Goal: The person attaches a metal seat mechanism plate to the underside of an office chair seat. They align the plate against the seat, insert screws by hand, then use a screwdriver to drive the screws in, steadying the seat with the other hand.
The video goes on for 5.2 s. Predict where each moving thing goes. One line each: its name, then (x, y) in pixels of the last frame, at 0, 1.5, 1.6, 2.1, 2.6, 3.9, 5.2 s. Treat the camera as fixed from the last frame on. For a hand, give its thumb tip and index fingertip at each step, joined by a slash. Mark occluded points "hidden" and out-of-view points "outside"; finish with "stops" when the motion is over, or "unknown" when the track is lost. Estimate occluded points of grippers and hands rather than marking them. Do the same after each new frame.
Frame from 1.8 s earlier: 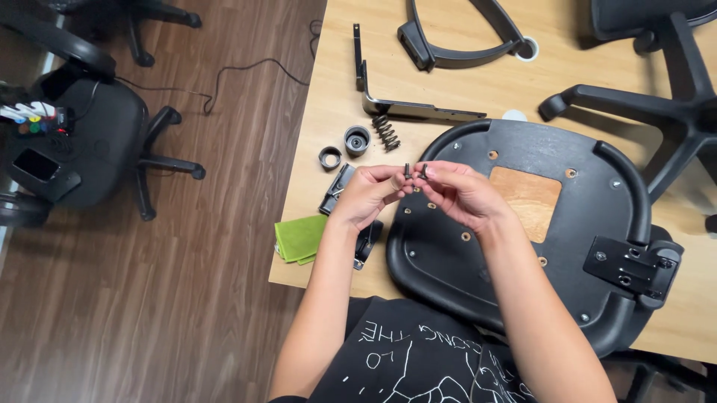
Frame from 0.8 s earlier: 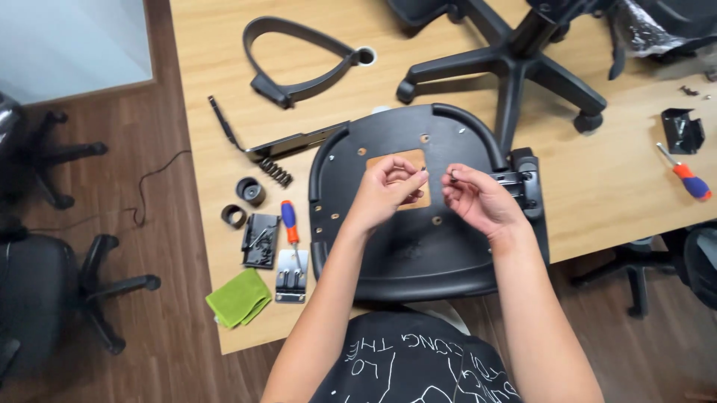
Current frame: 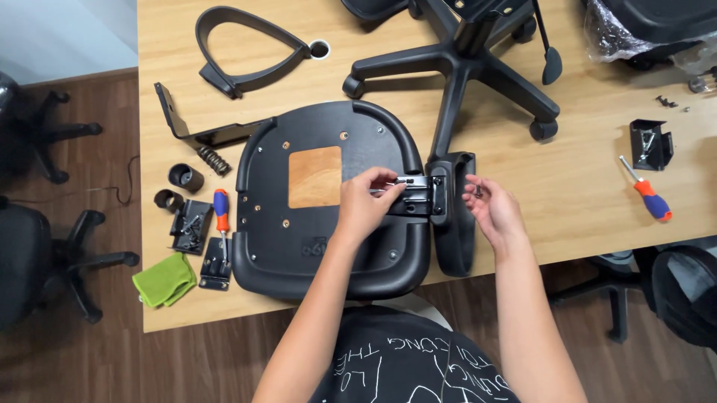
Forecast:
black armrest with metal mounting plate: (446, 199) (438, 205) (438, 205) (438, 204) (435, 204) (433, 196) (430, 196)
left hand: (400, 185)/(395, 177) (392, 186)/(390, 173) (392, 187)/(390, 173) (390, 187)/(390, 176) (387, 188)/(388, 179) (378, 178)/(387, 169) (385, 176)/(383, 162)
right hand: (485, 179)/(469, 177) (435, 182)/(426, 187) (436, 180)/(426, 186) (438, 186)/(425, 188) (434, 187)/(421, 188) (431, 179)/(418, 179) (428, 176)/(418, 175)

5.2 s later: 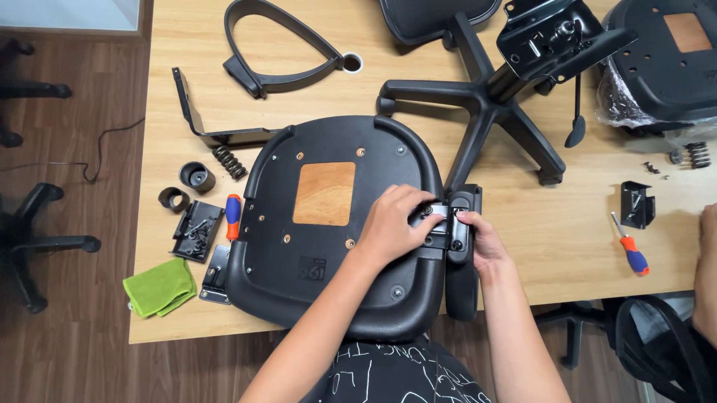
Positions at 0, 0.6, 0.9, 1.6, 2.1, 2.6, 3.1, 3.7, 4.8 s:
small dark screw: hidden (427, 209) (429, 208) hidden hidden hidden hidden (450, 223) (450, 223)
black armrest with metal mounting plate: (458, 233) (457, 232) (458, 232) (456, 232) (455, 231) (455, 233) (457, 235) (460, 244) (483, 252)
left hand: (435, 215)/(434, 201) (439, 213)/(430, 193) (426, 210)/(433, 197) (430, 214)/(436, 204) (427, 214)/(438, 203) (422, 216)/(435, 204) (427, 216)/(436, 207) (437, 229)/(439, 214) (466, 228)/(469, 209)

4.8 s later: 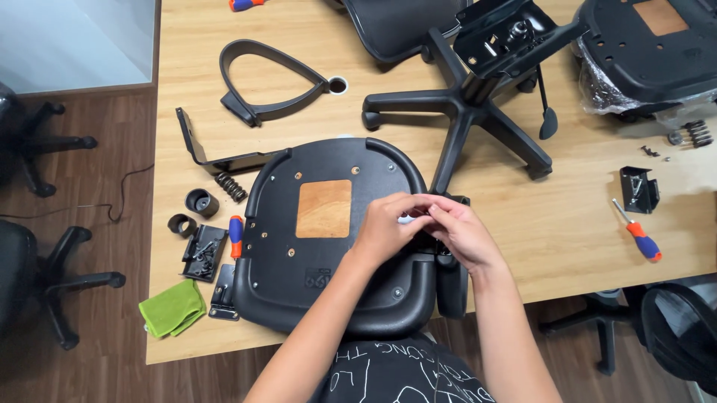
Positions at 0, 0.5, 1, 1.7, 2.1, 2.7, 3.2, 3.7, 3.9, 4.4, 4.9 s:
small dark screw: hidden (412, 226) (419, 242) hidden hidden hidden hidden hidden hidden hidden (420, 240)
black armrest with metal mounting plate: (449, 242) (449, 242) (447, 235) (446, 234) (446, 235) (447, 235) (448, 235) (448, 233) (450, 231) (449, 233) (440, 230)
left hand: (429, 217)/(429, 200) (415, 229)/(419, 217) (417, 250)/(420, 235) (418, 249)/(426, 236) (420, 247)/(427, 234) (422, 248)/(421, 230) (419, 247)/(432, 231) (428, 243)/(421, 235) (423, 242)/(430, 235) (427, 244)/(427, 232) (391, 220)/(387, 213)
right hand: (433, 206)/(416, 200) (475, 202)/(465, 217) (439, 235)/(429, 233) (440, 235)/(433, 232) (441, 234)/(434, 234) (441, 234)/(432, 231) (441, 234)/(434, 231) (444, 232)/(436, 229) (446, 231)/(439, 229) (444, 232)/(439, 230) (450, 193)/(473, 185)

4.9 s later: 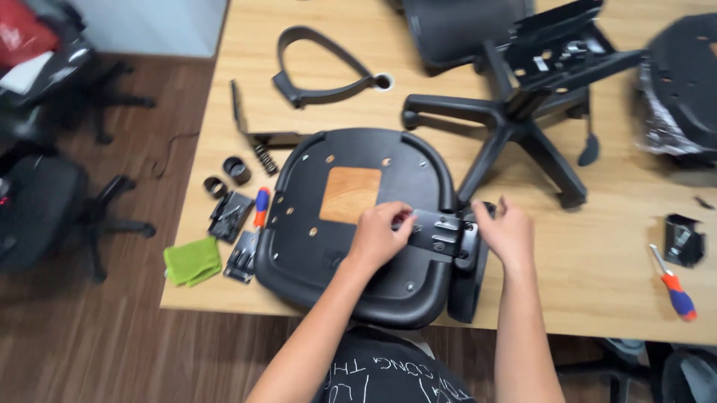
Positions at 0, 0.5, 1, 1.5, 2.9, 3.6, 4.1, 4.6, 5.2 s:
orange and blue screwdriver: (260, 217) (260, 217) (267, 213) (262, 202) (416, 200) (419, 199) stops
left hand: (413, 219)/(410, 211) (260, 199)/(261, 207) (262, 212)/(253, 218) (254, 201)/(250, 206) (407, 212)/(409, 188) (410, 214)/(413, 193) (408, 212)/(413, 189) (410, 210)/(417, 184) (413, 208)/(413, 186)
right hand: (476, 203)/(502, 199) (320, 188)/(323, 182) (269, 189)/(275, 186) (276, 180)/(282, 178) (411, 209)/(406, 179) (410, 211)/(412, 181) (400, 205)/(414, 159) (393, 205)/(407, 171) (401, 201)/(406, 174)

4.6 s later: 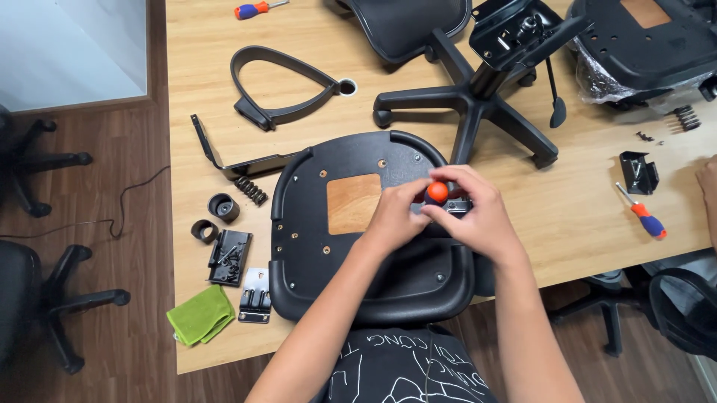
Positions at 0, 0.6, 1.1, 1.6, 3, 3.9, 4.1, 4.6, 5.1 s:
left hand: (432, 209)/(436, 183) (436, 207)/(431, 186) (433, 213)/(428, 195) (439, 210)/(430, 189) (433, 215)/(430, 191) (430, 242)/(426, 200) (428, 234)/(427, 208) (430, 243)/(424, 208) (430, 242)/(426, 206)
right hand: (426, 208)/(433, 174) (434, 203)/(433, 177) (426, 203)/(434, 182) (429, 205)/(427, 173) (426, 209)/(426, 185) (403, 185)/(414, 203) (407, 171)/(413, 194) (398, 185)/(415, 199) (406, 174)/(413, 196)

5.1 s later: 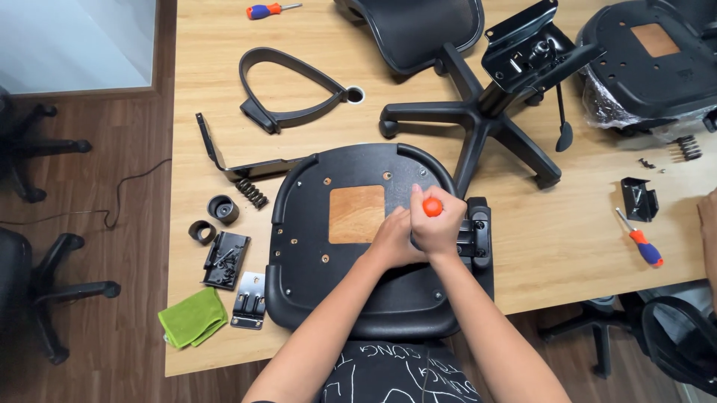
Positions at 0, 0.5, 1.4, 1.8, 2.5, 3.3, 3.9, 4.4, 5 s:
orange and blue screwdriver: (431, 213) (486, 198) (472, 201) (462, 200) (475, 192) (469, 198) (473, 196) (470, 198) (536, 203)
left hand: (433, 255)/(430, 219) (444, 261)/(443, 219) (450, 258)/(446, 219) (455, 237)/(448, 200) (460, 202)/(466, 195) (467, 211)/(469, 204) (457, 206)/(465, 199) (447, 261)/(447, 214) (462, 267)/(452, 209)
right hand: (415, 186)/(420, 209) (473, 170)/(488, 194) (455, 177)/(467, 199) (460, 176)/(456, 192) (461, 173)/(458, 194) (459, 165)/(468, 198) (460, 172)/(459, 191) (476, 154)/(470, 182) (516, 172)/(516, 186)

